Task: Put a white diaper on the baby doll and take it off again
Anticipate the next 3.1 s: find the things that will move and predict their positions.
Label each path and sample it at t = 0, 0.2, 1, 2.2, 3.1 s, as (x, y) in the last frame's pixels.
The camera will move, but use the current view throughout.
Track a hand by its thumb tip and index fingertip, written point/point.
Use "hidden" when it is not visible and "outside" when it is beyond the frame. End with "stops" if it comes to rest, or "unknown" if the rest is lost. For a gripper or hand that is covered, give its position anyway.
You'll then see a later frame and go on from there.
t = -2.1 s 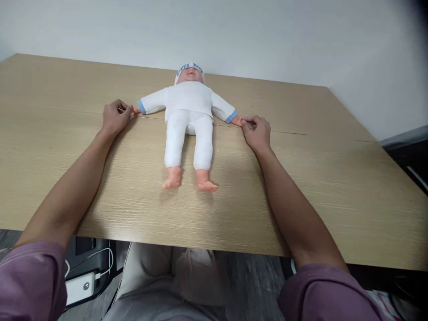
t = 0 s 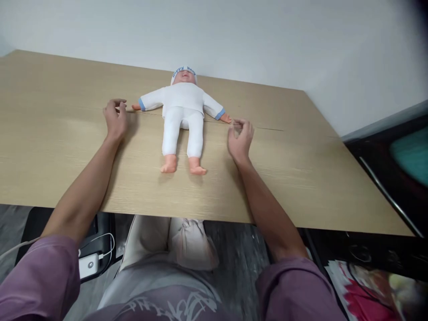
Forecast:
white diaper: (192, 244) (192, 244) (193, 265) (182, 248) (180, 213)
left hand: (121, 97)/(128, 105) (149, 165)/(154, 160) (201, 271)/(196, 260) (178, 261)/(180, 253) (148, 202)/(141, 196)
right hand: (233, 124)/(233, 119) (225, 199)/(219, 192) (202, 268)/(201, 256) (162, 210)/(167, 182) (162, 205)/(168, 180)

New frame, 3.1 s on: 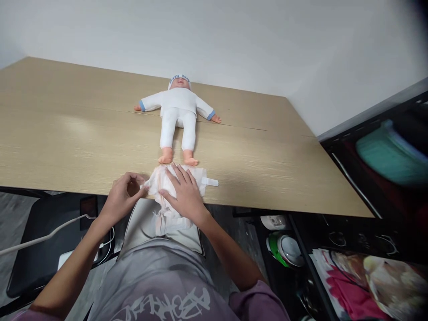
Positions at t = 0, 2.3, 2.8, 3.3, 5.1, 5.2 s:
baby doll in white outfit: (179, 113) (185, 99) (176, 104) (178, 112) (178, 113) (178, 117)
white diaper: (175, 198) hidden (176, 140) (176, 142) (179, 118) (179, 120)
left hand: (147, 186)/(142, 183) (198, 108)/(203, 95) (193, 122)/(197, 109) (165, 143)/(170, 136) (173, 97)/(169, 103) (173, 101)/(167, 108)

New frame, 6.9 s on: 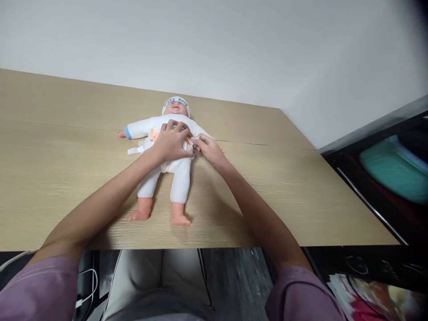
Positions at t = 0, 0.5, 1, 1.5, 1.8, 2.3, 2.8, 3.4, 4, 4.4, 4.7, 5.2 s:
left hand: (191, 152)/(191, 138) (193, 152)/(192, 129) (150, 140)/(148, 132) (138, 150)/(133, 150) (140, 148)/(129, 153) (161, 129)/(152, 140) (160, 132)/(156, 133) (161, 160)/(157, 166) (165, 171)/(153, 174) (164, 171)/(155, 173) (164, 171)/(154, 170) (165, 171)/(155, 161)
right hand: (189, 137)/(196, 146) (189, 150)/(186, 143) (187, 154)/(183, 137) (182, 156)/(180, 139) (159, 145)/(157, 135) (153, 140)/(154, 121) (160, 132)/(158, 121) (171, 174)/(167, 172) (173, 174)/(174, 175) (177, 173)/(171, 174) (175, 173)/(172, 175) (175, 175)/(172, 171)

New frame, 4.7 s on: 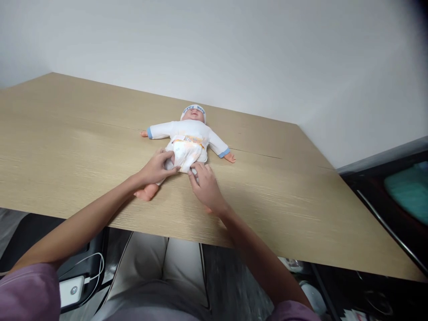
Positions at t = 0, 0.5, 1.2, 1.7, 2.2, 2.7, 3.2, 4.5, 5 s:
baby doll in white outfit: (187, 150) (187, 150) (187, 150) (187, 150) (187, 150) (187, 150) (187, 150) (199, 160) outside
white diaper: (186, 154) (185, 153) (186, 155) (187, 155) (187, 155) (188, 156) (187, 155) (204, 170) outside
left hand: (180, 168)/(172, 166) (182, 168)/(173, 158) (182, 164)/(177, 161) (184, 162)/(179, 162) (180, 156)/(178, 161) (182, 160)/(179, 164) (182, 159)/(181, 160) (174, 143)/(161, 137) outside
right hand: (190, 171)/(187, 173) (190, 173)/(187, 169) (190, 170)/(198, 166) (194, 166)/(199, 170) (193, 166)/(196, 172) (195, 164)/(199, 173) (196, 165)/(199, 171) (219, 145)/(220, 142) (220, 296)/(206, 276)

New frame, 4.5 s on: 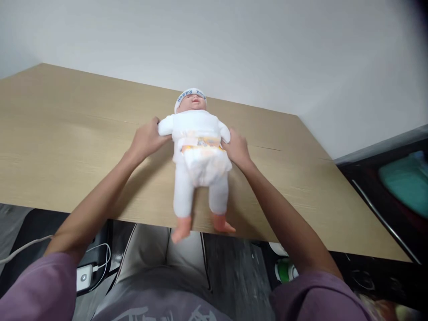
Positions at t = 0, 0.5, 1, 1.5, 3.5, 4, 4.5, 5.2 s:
baby doll in white outfit: (199, 153) outside (187, 302) (188, 316) outside (174, 315) (174, 318) (171, 319)
white diaper: (204, 163) outside (198, 304) (203, 307) (191, 239) (192, 240) stops
left hand: (174, 137)/(161, 130) outside/(135, 317) (142, 318)/(134, 283) (200, 305)/(196, 295) outside outside outside (124, 295)/(122, 281)
right hand: (219, 137)/(220, 134) (220, 279)/(207, 262) (204, 269)/(200, 265) (211, 254)/(210, 258) (195, 235)/(196, 235) unknown

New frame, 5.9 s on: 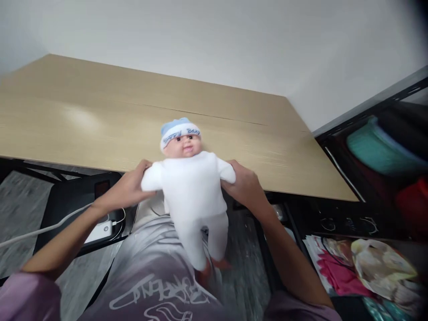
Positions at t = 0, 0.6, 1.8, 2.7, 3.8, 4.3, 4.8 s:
baby doll in white outfit: (196, 207) (190, 167) (185, 111) (187, 107) stops
white diaper: (192, 187) (192, 187) (192, 187) (192, 187) (192, 187) (192, 187) (202, 235)
left hand: (159, 190)/(154, 171) (162, 152)/(154, 147) (165, 105)/(156, 98) (152, 102)/(149, 97) (152, 97)/(151, 97) (187, 212)/(185, 217) unknown
right hand: (221, 177)/(223, 171) (216, 158)/(217, 152) (210, 113)/(216, 108) (220, 115)/(225, 108) (225, 113)/(225, 115) (209, 208)/(207, 207) (203, 218)/(201, 212)

